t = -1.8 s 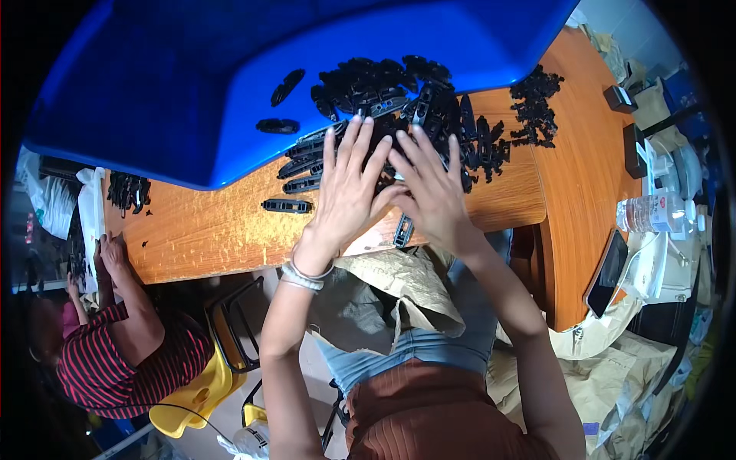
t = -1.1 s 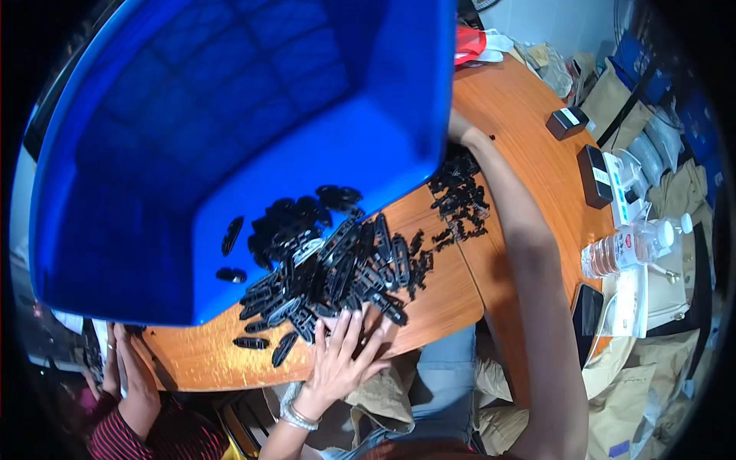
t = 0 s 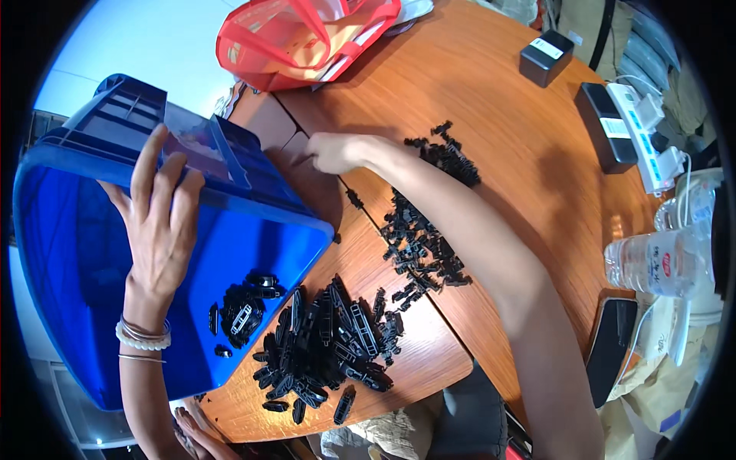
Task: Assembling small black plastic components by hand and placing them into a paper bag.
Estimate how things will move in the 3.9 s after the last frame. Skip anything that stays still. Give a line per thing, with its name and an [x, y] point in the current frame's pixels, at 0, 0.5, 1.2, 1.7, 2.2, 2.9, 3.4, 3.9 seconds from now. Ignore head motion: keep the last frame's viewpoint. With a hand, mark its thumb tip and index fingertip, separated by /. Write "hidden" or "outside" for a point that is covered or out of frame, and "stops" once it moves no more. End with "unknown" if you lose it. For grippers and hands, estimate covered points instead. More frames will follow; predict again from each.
large blue plastic bin: [173, 242] [167, 250] [179, 243] [197, 264] stops
pile of small black toothed clips: [428, 224] [428, 224] [435, 217] [395, 269] [361, 314] [365, 303] [350, 335] [350, 335]
handful of black oval plastic shells: [247, 305] [247, 305] [247, 305] [247, 305] [247, 305] [247, 305] [267, 299] [262, 323]
left hand: [180, 191]/[195, 172] [171, 175]/[176, 154] [220, 151]/[214, 126] [459, 336]/[471, 312] [455, 347]/[449, 325] [296, 299]/[283, 275] [283, 292]/[279, 277] [314, 390]/[305, 372]
right hand: [316, 170]/[302, 163] [343, 222]/[325, 205] [412, 144]/[408, 139] [402, 181]/[392, 197] [454, 228]/[454, 204] [392, 220]/[370, 210] [385, 245]/[379, 236] [361, 269]/[356, 261]

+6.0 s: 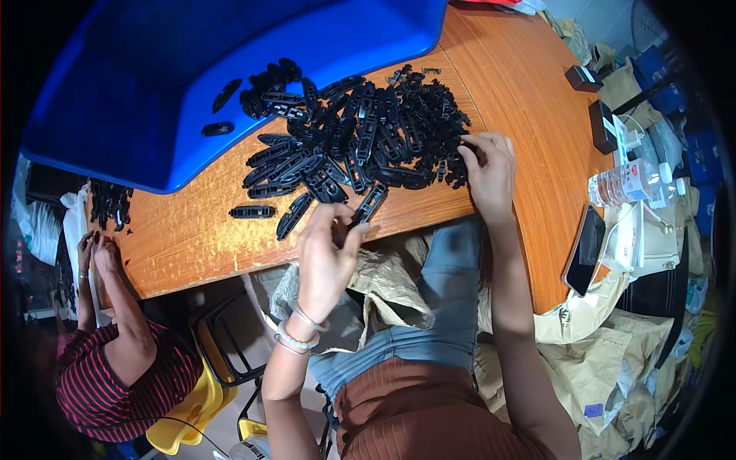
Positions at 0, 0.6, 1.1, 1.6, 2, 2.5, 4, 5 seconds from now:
black oval plastic shell: [340, 231] [346, 228] [345, 241] [376, 195] [373, 186] [369, 175] hidden hidden
black oval plastic shell: [368, 206] [371, 208] [376, 218] [401, 181] [414, 161] [407, 160] hidden [351, 225]
small black toothed clip: hidden hidden [451, 133] [434, 140] [427, 132] [423, 154] hidden [387, 192]
left hand: [362, 227]/[347, 219] [364, 226]/[351, 191] [379, 231]/[366, 212] [405, 191]/[397, 170] [419, 168]/[417, 156] [410, 170]/[406, 153] [394, 191]/[403, 173] [354, 235]/[346, 220]
right hand: [469, 146]/[470, 139] [479, 137]/[477, 130] [465, 134]/[464, 126] [447, 138]/[443, 133] [429, 123]/[426, 116] [438, 153]/[434, 148] [455, 177]/[455, 170] [395, 200]/[397, 194]

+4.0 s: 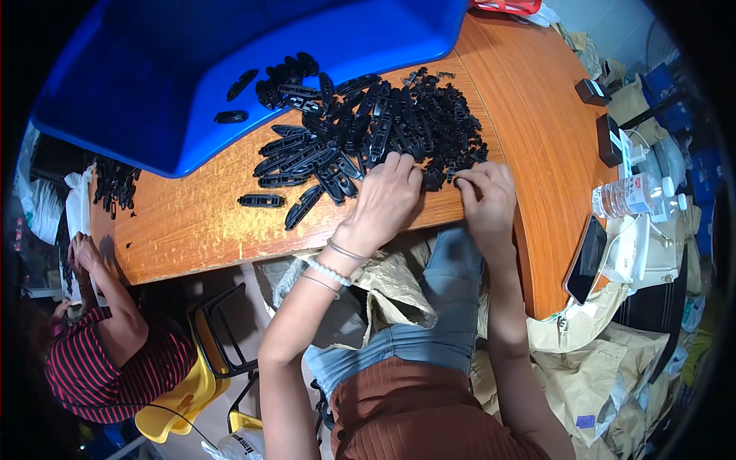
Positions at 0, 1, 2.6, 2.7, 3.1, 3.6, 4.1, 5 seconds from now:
black oval plastic shell: hidden [359, 220] [351, 264] [351, 264] hidden hidden hidden hidden
black oval plastic shell: [304, 206] [304, 206] [304, 206] [304, 206] [304, 206] [312, 217] [344, 259] hidden
small black toothed clip: hidden [398, 189] [368, 257] [368, 257] hidden hidden hidden hidden
small black toothed clip: hidden [425, 184] [425, 184] [425, 184] [423, 184] [383, 217] [341, 257] hidden
left hand: [405, 189]/[415, 173] [362, 230]/[356, 214] [359, 271]/[352, 256] [358, 270]/[352, 256] [340, 290]/[333, 287] [316, 232]/[303, 229] [357, 265]/[350, 250] [274, 227]/[273, 213]
right hand: [464, 180]/[465, 172] [405, 197]/[408, 192] [372, 272]/[365, 249] [372, 273]/[365, 250] [432, 190]/[435, 186] [406, 209]/[397, 201] [378, 248]/[370, 241] [430, 168]/[430, 163]

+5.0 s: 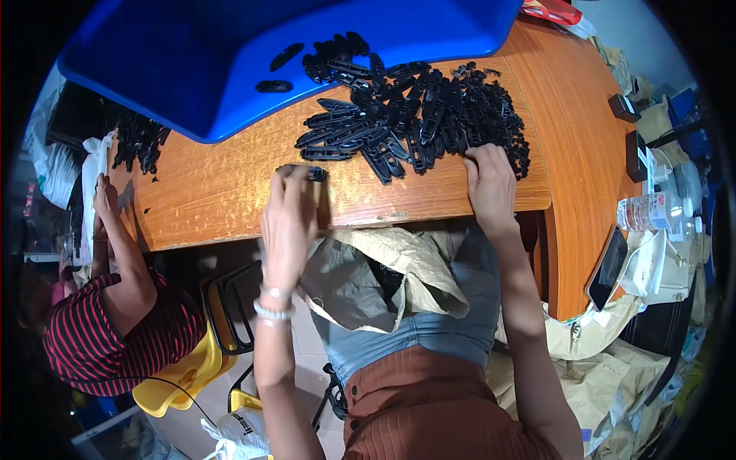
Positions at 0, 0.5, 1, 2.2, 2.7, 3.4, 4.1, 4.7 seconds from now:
black oval plastic shell: [304, 174] [358, 210] [403, 241] hidden hidden hidden hidden hidden
black oval plastic shell: [377, 163] [377, 163] [377, 163] [368, 169] [358, 187] [399, 228] [388, 244] hidden
small black toothed clip: [466, 154] [450, 192] [413, 232] hidden hidden hidden hidden hidden
small black toothed clip: hidden hidden hidden [477, 156] [464, 173] [415, 217] [400, 242] hidden
left hand: [309, 202]/[309, 187] [359, 218]/[348, 192] [409, 250]/[397, 217] [382, 189]/[371, 184] [373, 205]/[352, 191] [394, 242]/[395, 219] [404, 254]/[398, 232] [370, 287]/[376, 279]
right hand: [470, 159]/[471, 154] [464, 192]/[454, 181] [430, 234]/[423, 226] [483, 163]/[488, 160] [463, 175]/[466, 167] [436, 230]/[428, 216] [427, 239]/[421, 229] [469, 209]/[466, 203]

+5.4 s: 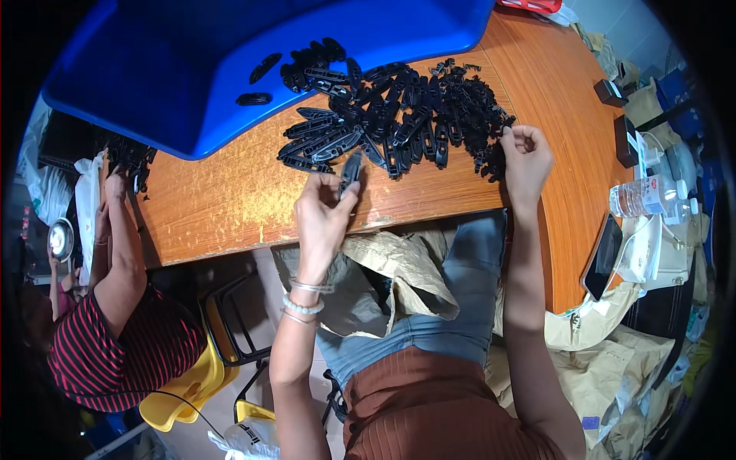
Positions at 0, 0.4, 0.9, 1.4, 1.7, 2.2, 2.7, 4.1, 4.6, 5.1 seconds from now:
black oval plastic shell: [348, 176] [376, 216] [369, 229] [368, 258] hidden hidden hidden hidden hidden hidden
black oval plastic shell: [337, 146] [337, 146] [337, 146] [337, 146] [337, 146] [343, 144] [401, 216] [384, 251] hidden hidden
black oval plastic shell: [307, 164] [307, 164] [307, 164] [307, 164] [307, 164] [307, 164] [307, 164] [307, 164] [300, 167] [353, 195]
small black toothed clip: [506, 124] [391, 201] [385, 225] [382, 257] hidden hidden hidden hidden hidden hidden
small black toothed clip: hidden hidden hidden hidden [493, 177] [463, 184] [442, 206] [400, 248] hidden hidden
left hand: [359, 187]/[344, 186] [391, 229]/[383, 208] [390, 238]/[383, 220] [361, 273]/[365, 259] [348, 257]/[348, 253] [339, 161]/[328, 148] [398, 234]/[394, 209] [380, 259]/[382, 247] [303, 181]/[297, 164] [345, 198]/[344, 190]
right hand: [502, 129]/[506, 130] [416, 211]/[407, 199] [403, 220]/[401, 213] [415, 239]/[405, 227] [505, 185]/[507, 176] [467, 184]/[465, 178] [453, 208]/[442, 201] [410, 251]/[403, 235] [468, 189]/[470, 182] [453, 178]/[451, 169]

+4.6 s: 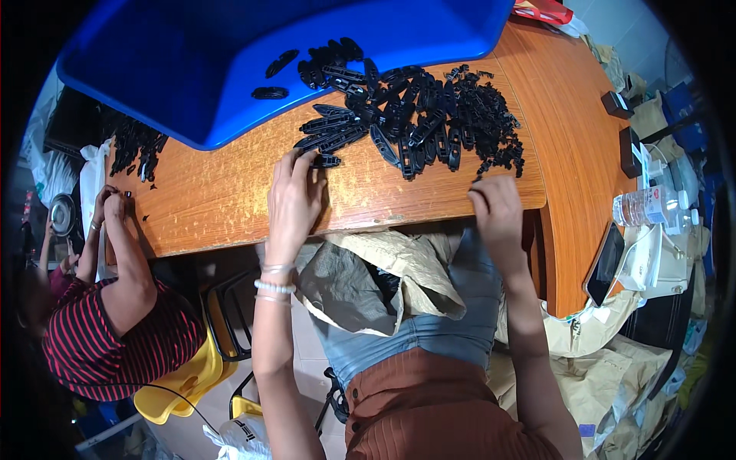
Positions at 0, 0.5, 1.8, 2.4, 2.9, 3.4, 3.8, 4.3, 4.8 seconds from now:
black oval plastic shell: [319, 161] [371, 191] [407, 225] [408, 233] [382, 261] hidden hidden hidden hidden
black oval plastic shell: [384, 146] [384, 146] [384, 146] [384, 146] [384, 146] [380, 140] [365, 174] [405, 228] [406, 230]
small black toothed clip: [476, 182] [465, 176] [421, 222] [418, 230] [397, 261] hidden hidden hidden hidden
small black toothed clip: hidden hidden [487, 188] [487, 188] [487, 188] [483, 175] [452, 202] [414, 223] [415, 227]
left hand: [319, 176]/[314, 158] [361, 194]/[361, 186] [412, 235]/[407, 218] [411, 241]/[409, 222] [380, 267]/[386, 258] [391, 157]/[392, 149] [368, 182]/[356, 172] [408, 236]/[405, 213] [408, 239]/[407, 219]
right hand: [479, 192]/[481, 186] [466, 180]/[464, 171] [433, 237]/[430, 221] [438, 233]/[434, 221] [418, 253]/[410, 246] [485, 177]/[485, 173] [464, 203]/[457, 192] [434, 224]/[428, 214] [435, 227]/[433, 220]

